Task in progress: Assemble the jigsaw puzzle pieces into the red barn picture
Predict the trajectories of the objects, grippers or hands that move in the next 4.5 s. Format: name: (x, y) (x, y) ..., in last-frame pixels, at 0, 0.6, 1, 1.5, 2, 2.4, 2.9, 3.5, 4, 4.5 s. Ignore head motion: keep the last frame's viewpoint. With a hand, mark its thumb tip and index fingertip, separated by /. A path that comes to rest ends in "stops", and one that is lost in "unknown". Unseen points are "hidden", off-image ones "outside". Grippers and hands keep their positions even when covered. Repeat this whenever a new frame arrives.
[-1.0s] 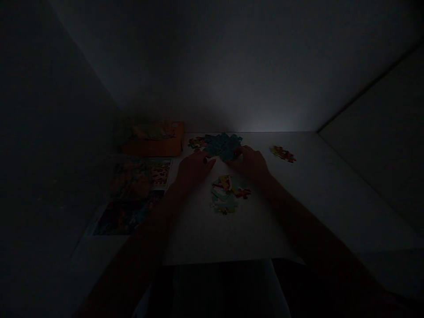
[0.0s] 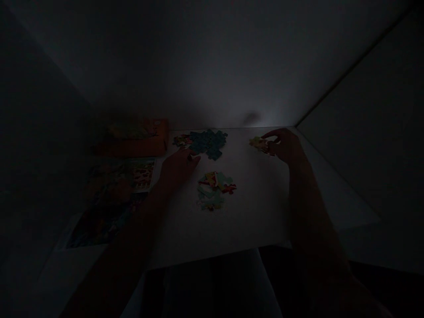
red and cream puzzle piece: hidden (208, 155) (209, 157) (207, 156) (190, 198) stops
tan and red puzzle piece: hidden hidden hidden hidden hidden (221, 148) (219, 145) (213, 171) (207, 179) (207, 179)
left hand: (197, 158)/(194, 157) (198, 157)/(194, 157) (203, 164)/(203, 159) (193, 155)/(192, 155) (198, 162)/(200, 152) (203, 162)/(203, 157) (204, 160)/(201, 152) (204, 161)/(205, 151) (200, 160)/(205, 158) (199, 156)/(202, 144)
right hand: (266, 142)/(263, 138) (216, 159)/(219, 154) (207, 161)/(215, 152) (217, 161)/(215, 155) (219, 154)/(217, 147) (219, 152)/(218, 151) (220, 145)/(228, 146) (223, 164)/(220, 160) (217, 155)/(216, 153) (214, 158)/(215, 159)

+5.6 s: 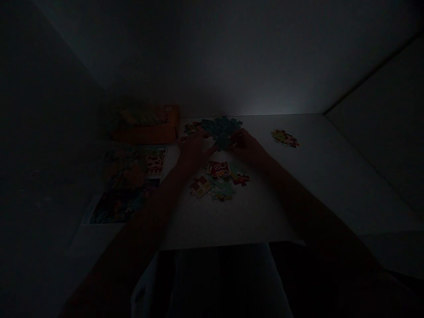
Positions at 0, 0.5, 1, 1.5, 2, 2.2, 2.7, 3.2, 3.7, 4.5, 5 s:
green and orange puzzle piece: (223, 142) (227, 139) (249, 131) (290, 139) stops
yellow and brown puzzle piece: hidden hidden hidden hidden (234, 129) (240, 135) (224, 140) (226, 142) (235, 133) (232, 134) (218, 167)
pink and red puzzle piece: hidden hidden hidden hidden hidden hidden (222, 148) (221, 150) (209, 136) (206, 134) (221, 139)
left hand: (215, 147)/(211, 136) (215, 144)/(219, 141) (214, 144)/(213, 145) (206, 138)/(203, 142) (207, 139)/(204, 142) (208, 140)/(206, 143) (218, 140)/(214, 133) (217, 143)/(216, 136) (203, 131)/(204, 131) (197, 132)/(197, 130) (217, 139)/(211, 139)
right hand: (224, 148)/(229, 139) (232, 144)/(229, 140) (255, 126)/(253, 125) (238, 138)/(241, 127) (229, 136)/(238, 125) (237, 137)/(242, 135) (231, 147)/(223, 141) (230, 139)/(233, 134) (239, 134)/(240, 129) (238, 134)/(237, 130) (226, 141)/(225, 142)

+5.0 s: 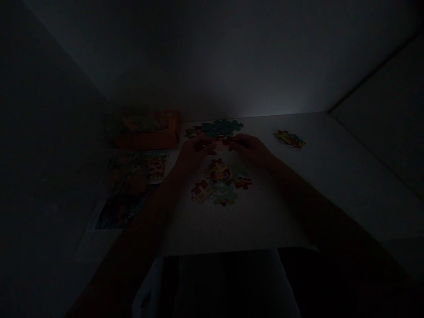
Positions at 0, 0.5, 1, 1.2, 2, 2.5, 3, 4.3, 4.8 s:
pink and red puzzle piece: (221, 142) (254, 134) (287, 125) stops
dark red puzzle piece: hidden (196, 139) (211, 150) (221, 175) (221, 175) (221, 175) hidden hidden hidden
pink puzzle piece: hidden hidden hidden hidden (218, 135) (231, 145) (225, 168) stops
orange patterned puzzle piece: hidden hidden hidden hidden hidden (216, 142) (205, 148) (275, 138) (275, 138)
left hand: (217, 142)/(212, 143) (202, 148)/(194, 141) (213, 143)/(208, 135) (211, 144)/(209, 139) (202, 143)/(199, 142) (210, 154)/(215, 142) (210, 153)/(202, 143) (200, 141)/(199, 137) (204, 140)/(202, 138)
right hand: (227, 144)/(226, 145) (271, 130)/(276, 130) (237, 142)/(238, 141) (232, 142)/(230, 144) (213, 140)/(218, 136) (240, 133)/(240, 144) (236, 141)/(236, 142) (230, 134)/(237, 135) (239, 131)/(239, 132)

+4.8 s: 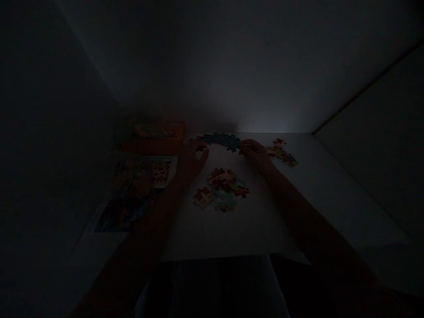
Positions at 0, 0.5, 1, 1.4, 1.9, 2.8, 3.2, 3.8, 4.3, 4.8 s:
yellow puzzle piece: (235, 145) (243, 149) (269, 147) (269, 147) (269, 147) (269, 147) hidden hidden hidden hidden
striped puzzle piece: hidden hidden hidden (226, 144) (223, 154) (226, 152) (257, 149) (266, 144) stops
red spotted puzzle piece: hidden hidden hidden hidden (216, 159) (213, 149) (214, 150) (210, 148) (218, 167) (218, 167)
left hand: (207, 149)/(205, 148) (207, 148)/(204, 149) (205, 149)/(203, 148) (208, 150)/(205, 148) (218, 147)/(218, 150) (218, 152)/(213, 148) (213, 145)/(209, 144) (213, 145)/(211, 148) (199, 135)/(199, 146) (200, 136)/(200, 147)
right hand: (240, 144)/(238, 144) (246, 146)/(244, 143) (220, 141)/(228, 135) (226, 147)/(230, 142) (225, 159)/(223, 157) (227, 155)/(224, 152) (253, 137)/(259, 134) (255, 143)/(265, 138) (235, 153)/(240, 150) (228, 143)/(235, 138)

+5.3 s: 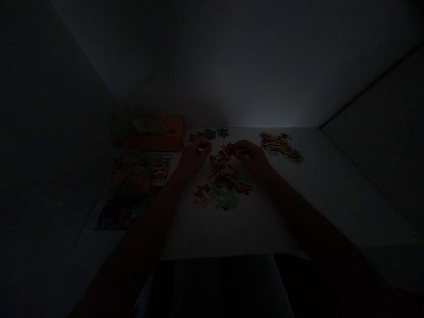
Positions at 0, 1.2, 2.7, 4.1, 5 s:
red and pink patterned puzzle piece: (227, 151) (231, 162) (231, 162) (231, 162) hidden
brown spotted puzzle piece: (202, 144) (209, 148) (223, 178) hidden hidden
teal-backed puzzle piece: hidden (209, 137) (209, 137) (209, 137) (210, 150)
left hand: (211, 146)/(210, 146) (206, 143)/(205, 141) (201, 142)/(202, 146) (208, 156)/(206, 144) (208, 156)/(201, 146)

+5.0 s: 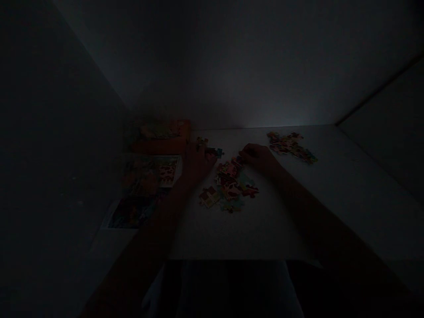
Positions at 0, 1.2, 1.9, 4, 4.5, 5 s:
teal-backed puzzle piece: (214, 153) (214, 154) (209, 156) (228, 158) hidden hidden
olive and brown puzzle piece: (201, 142) (201, 142) (201, 142) (201, 142) (201, 142) (194, 146)
left hand: (214, 158)/(206, 148) (213, 159)/(206, 149) (213, 162)/(206, 150) (222, 162)/(225, 151) (189, 134)/(191, 136) (172, 132)/(184, 139)
right hand: (239, 153)/(242, 156) (239, 154)/(240, 153) (239, 154)/(239, 153) (231, 155)/(232, 158) (243, 144)/(247, 141) (204, 149)/(207, 141)

